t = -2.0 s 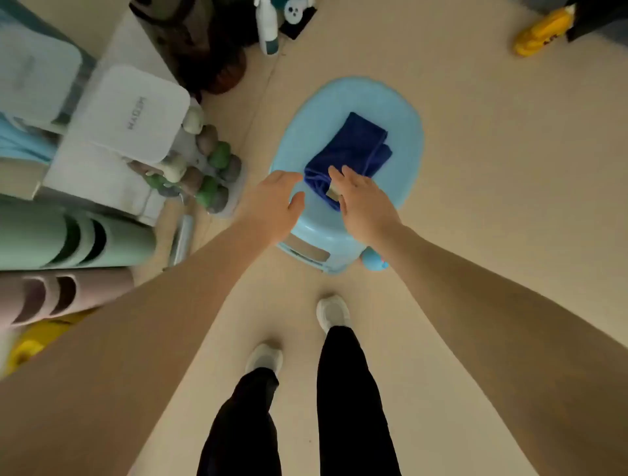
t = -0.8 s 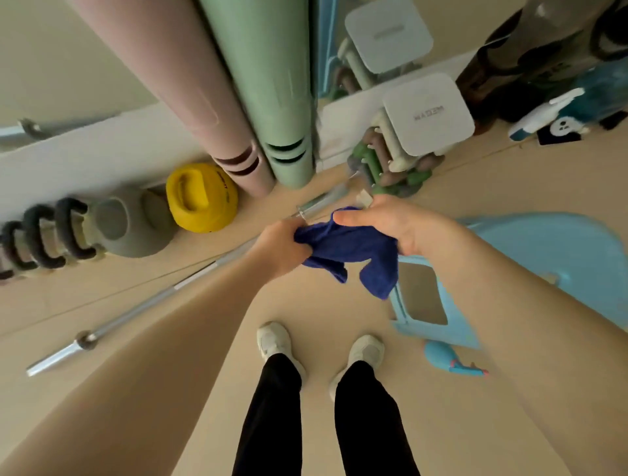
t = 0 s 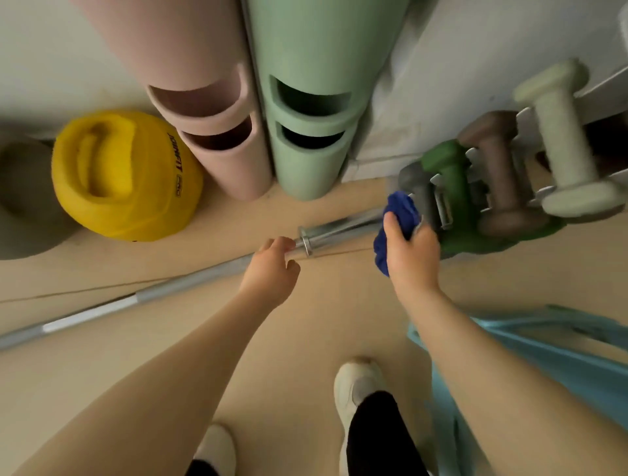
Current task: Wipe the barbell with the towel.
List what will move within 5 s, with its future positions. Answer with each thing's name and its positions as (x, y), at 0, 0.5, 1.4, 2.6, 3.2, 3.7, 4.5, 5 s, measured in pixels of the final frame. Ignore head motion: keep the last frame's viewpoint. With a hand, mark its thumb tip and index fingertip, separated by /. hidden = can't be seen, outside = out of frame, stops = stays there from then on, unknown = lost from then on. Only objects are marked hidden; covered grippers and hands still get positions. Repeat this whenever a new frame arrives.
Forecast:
dark blue towel: (396, 226) (341, 227) (348, 220) (346, 229) (358, 238) (340, 249) (341, 229) (367, 224)
silver barbell: (90, 314) (112, 304) (120, 301) (119, 318) (122, 320) (118, 315) (109, 311) (108, 313)
left hand: (291, 261)/(291, 241) (307, 251)/(299, 222) (315, 245)/(298, 226) (322, 260)/(305, 219) (321, 266)/(306, 235) (316, 253)/(303, 226) (315, 250)/(304, 235) (310, 248)/(301, 228)
right hand: (391, 212)/(390, 224) (309, 240)/(315, 222) (318, 239)/(322, 229) (309, 236)/(312, 239) (346, 234)/(353, 235) (348, 245)/(353, 237) (328, 237)/(318, 231) (363, 207)/(363, 216)

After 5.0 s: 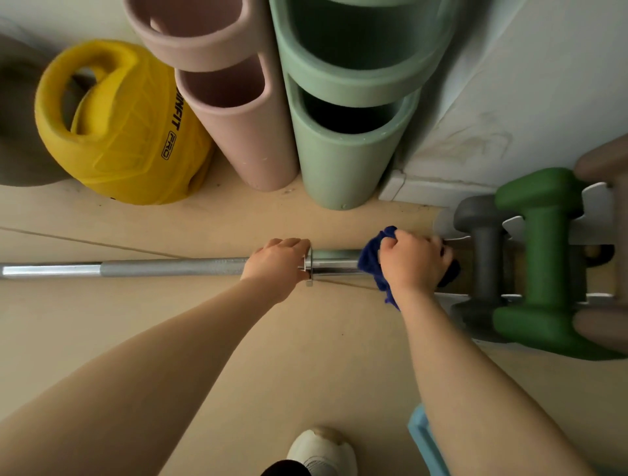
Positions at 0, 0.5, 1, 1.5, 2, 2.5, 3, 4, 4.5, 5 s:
dark blue towel: (397, 261) (367, 260) (333, 256) (323, 257) (323, 272) (315, 284) (366, 272) (362, 261) (352, 257) (329, 269)
silver barbell: (52, 270) (52, 275) (48, 273) (45, 272) (44, 285) (41, 298) (42, 299) (54, 278) (52, 275) (49, 270)
left hand: (311, 268)/(310, 241) (309, 266)/(309, 232) (305, 267)/(298, 237) (278, 258)/(289, 252) (287, 275)/(288, 257) (281, 283)/(286, 269) (280, 282)/(287, 271) (282, 258)/(294, 248) (273, 258)/(292, 242) (279, 256)/(290, 244)
right hand: (397, 237)/(395, 249) (370, 251)/(368, 248) (316, 261)/(313, 248) (301, 288)/(297, 280) (304, 279)/(303, 284) (310, 261)/(312, 267) (342, 284)/(348, 273) (342, 296)/(335, 272) (329, 282)/(335, 244) (330, 272)/(324, 245)

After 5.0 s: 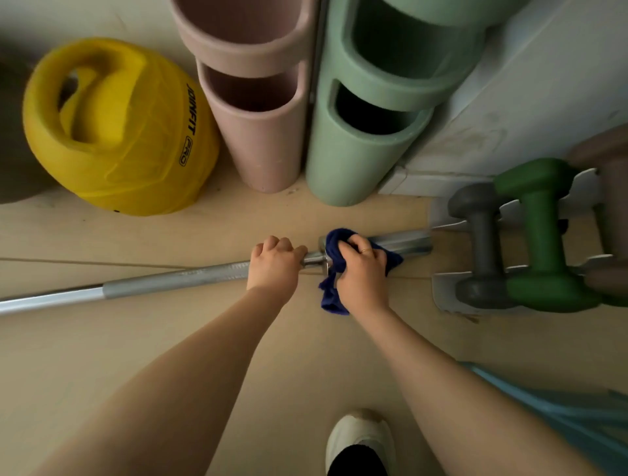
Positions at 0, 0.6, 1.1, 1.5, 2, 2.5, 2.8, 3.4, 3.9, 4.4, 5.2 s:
dark blue towel: (345, 265) (281, 302) (291, 299) (288, 291) (273, 285) (291, 289) (300, 303) (248, 319) (295, 294) (261, 286) (188, 314)
silver barbell: (52, 299) (34, 337) (33, 332) (32, 326) (30, 314) (31, 326) (32, 344) (33, 342) (30, 322) (32, 320) (45, 326)
left hand: (295, 258)/(302, 245) (208, 305)/(221, 284) (210, 296)/(216, 275) (212, 291)/(216, 277) (212, 281)/(220, 265) (214, 297)/(214, 277) (214, 313)/(219, 287) (212, 307)/(222, 285) (211, 286)/(216, 264) (212, 289)/(213, 274) (104, 317)/(108, 304)
right hand: (348, 268)/(337, 243) (278, 305)/(266, 277) (299, 280)/(299, 270) (297, 277)/(298, 263) (278, 291)/(274, 265) (294, 283)/(292, 271) (308, 297)/(306, 282) (253, 316)/(245, 296) (303, 301)/(301, 269) (269, 287)/(265, 268) (189, 312)/(187, 297)

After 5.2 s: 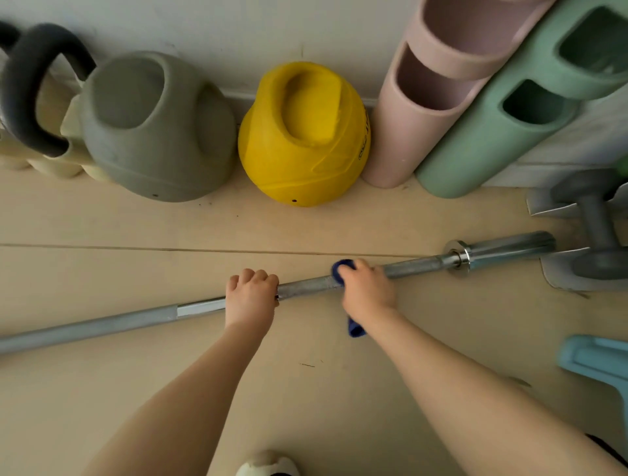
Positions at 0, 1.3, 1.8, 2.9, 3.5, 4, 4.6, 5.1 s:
dark blue towel: (347, 290) (331, 255) (368, 265) (409, 260) (295, 294) (313, 277) (296, 310) (325, 315)
silver barbell: (228, 302) (229, 276) (232, 277) (247, 277) (228, 280) (228, 281) (232, 293) (233, 315)
left hand: (273, 294)/(271, 285) (264, 263)/(270, 254) (271, 268)/(287, 242) (312, 250)/(315, 243) (252, 277)/(254, 264) (250, 278)/(246, 253) (287, 282)/(282, 261) (288, 307)/(278, 290)
right hand: (351, 287)/(342, 276) (331, 265)/(320, 250) (373, 265)/(367, 243) (407, 263)/(401, 243) (312, 279)/(303, 260) (318, 270)/(311, 254) (300, 294)/(285, 276) (340, 296)/(332, 285)

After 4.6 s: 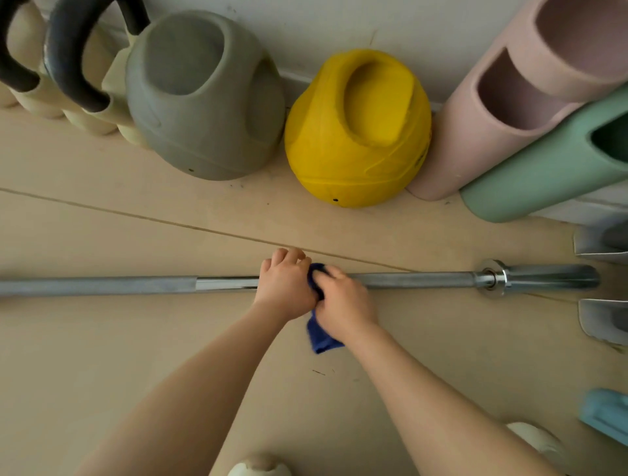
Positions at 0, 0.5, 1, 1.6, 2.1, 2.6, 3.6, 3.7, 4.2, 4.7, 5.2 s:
dark blue towel: (318, 314) (347, 324) (429, 322) (452, 341) (456, 327) (400, 320) (332, 319) (356, 317) (336, 324) (316, 321) (309, 300)
silver barbell: (253, 284) (251, 307) (257, 318) (250, 328) (249, 324) (251, 307) (254, 299) (253, 302) (249, 305) (254, 307) (248, 278)
left hand: (313, 283)/(309, 259) (309, 308)/(299, 288) (342, 320)/(343, 287) (367, 317)/(384, 295) (369, 311)/(369, 279) (348, 303)/(348, 281) (240, 317)/(227, 284) (227, 324)/(207, 290) (190, 336)/(193, 292) (185, 313)/(189, 296) (188, 280)/(190, 270)
right hand: (325, 299)/(311, 276) (366, 307)/(358, 293) (438, 320)/(433, 297) (468, 333)/(457, 308) (460, 328)/(459, 304) (410, 322)/(402, 296) (334, 298)/(324, 290) (356, 296)/(347, 287) (336, 302)/(330, 294) (317, 300)/(318, 290) (313, 283)/(310, 273)

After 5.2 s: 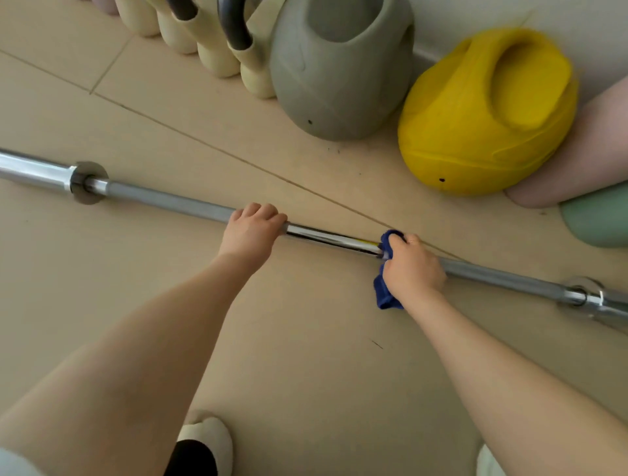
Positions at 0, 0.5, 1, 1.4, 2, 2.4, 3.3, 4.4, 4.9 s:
dark blue towel: (387, 273) (380, 261) (394, 255) (373, 249) (353, 236) (340, 226) (300, 207) (382, 228) (290, 187)
silver barbell: (332, 238) (338, 227) (340, 219) (341, 216) (344, 210) (345, 205) (346, 200) (345, 197) (351, 201)
left hand: (280, 226)/(280, 218) (282, 214)/(285, 201) (283, 201)/(284, 199) (284, 200)/(285, 198) (287, 192)/(292, 187) (288, 185)/(289, 180) (289, 179)/(289, 181) (278, 204)/(297, 169) (270, 199)/(280, 154)
right hand: (395, 258)/(392, 248) (401, 251)/(404, 231) (408, 250)/(407, 230) (384, 241)/(384, 224) (366, 225)/(367, 205) (347, 218)/(354, 201) (313, 214)/(312, 182) (378, 218)/(389, 198) (292, 201)/(296, 175)

